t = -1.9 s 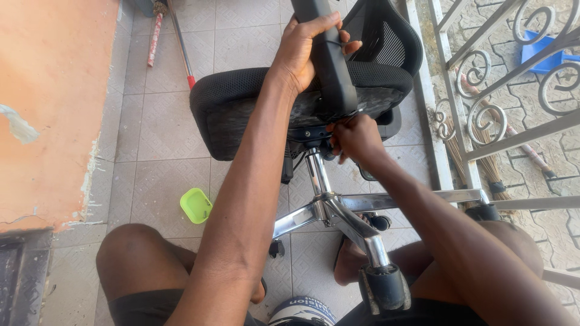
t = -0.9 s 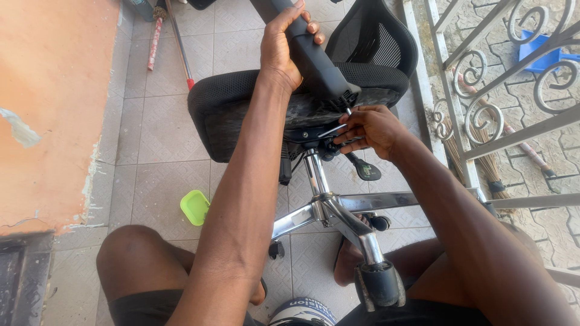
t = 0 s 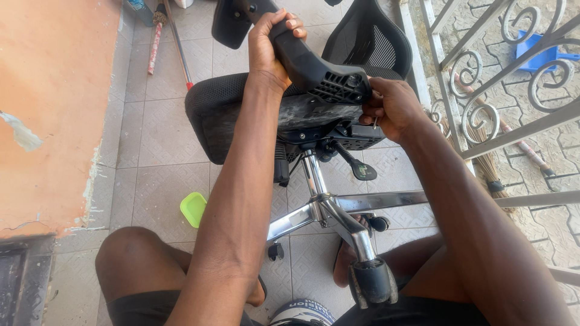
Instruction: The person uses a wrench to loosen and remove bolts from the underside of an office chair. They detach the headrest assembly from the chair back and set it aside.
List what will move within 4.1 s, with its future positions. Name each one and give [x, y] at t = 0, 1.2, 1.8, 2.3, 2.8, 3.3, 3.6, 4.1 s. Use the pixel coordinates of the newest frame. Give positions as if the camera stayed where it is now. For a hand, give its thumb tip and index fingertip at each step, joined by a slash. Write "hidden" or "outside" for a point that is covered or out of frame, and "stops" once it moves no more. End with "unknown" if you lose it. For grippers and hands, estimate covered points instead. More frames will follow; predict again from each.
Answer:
black plastic chair armrest: [299, 60] [288, 49] [292, 52] [288, 41] [298, 39] [282, 47] [275, 71] [279, 75]
silver hex key wrench: [375, 122] hidden hidden [362, 93] hidden hidden hidden [366, 106]
left hand: [282, 12]/[281, 15] [265, 17]/[269, 22] [264, 15]/[269, 20] [264, 14]/[270, 19] [269, 16]/[278, 20] [252, 37]/[269, 73] [286, 79]/[290, 87] [305, 112]/[293, 91]
right hand: [368, 78]/[363, 91] [355, 70]/[352, 87] [360, 87]/[362, 80] [345, 98]/[347, 103] [359, 97]/[359, 99] [335, 106]/[321, 105] [299, 125]/[301, 124] [354, 97]/[338, 95]

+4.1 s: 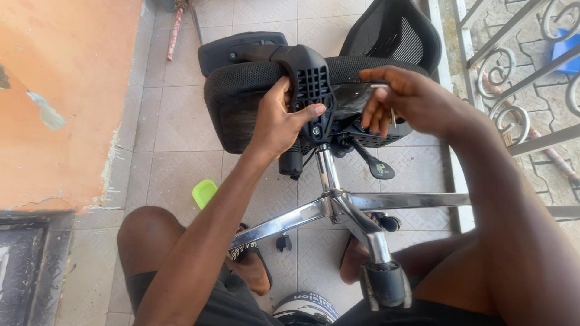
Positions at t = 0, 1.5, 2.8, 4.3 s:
black plastic chair armrest: [301, 65] [267, 67] [253, 71] [289, 70]
silver hex key wrench: [390, 101] [295, 130] [291, 134] hidden
left hand: [325, 105]/[314, 83] [251, 84]/[276, 99] [237, 77]/[258, 100] [305, 78]/[305, 104]
right hand: [377, 91]/[360, 89] [303, 120]/[299, 142] [297, 118]/[298, 143] [314, 131]/[318, 136]

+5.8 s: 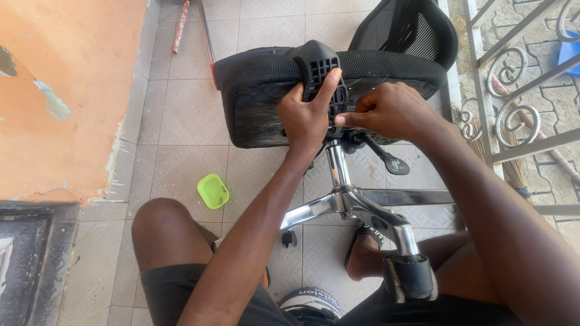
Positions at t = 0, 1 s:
right hand: [337, 123]/[364, 127] [331, 137]/[351, 144]

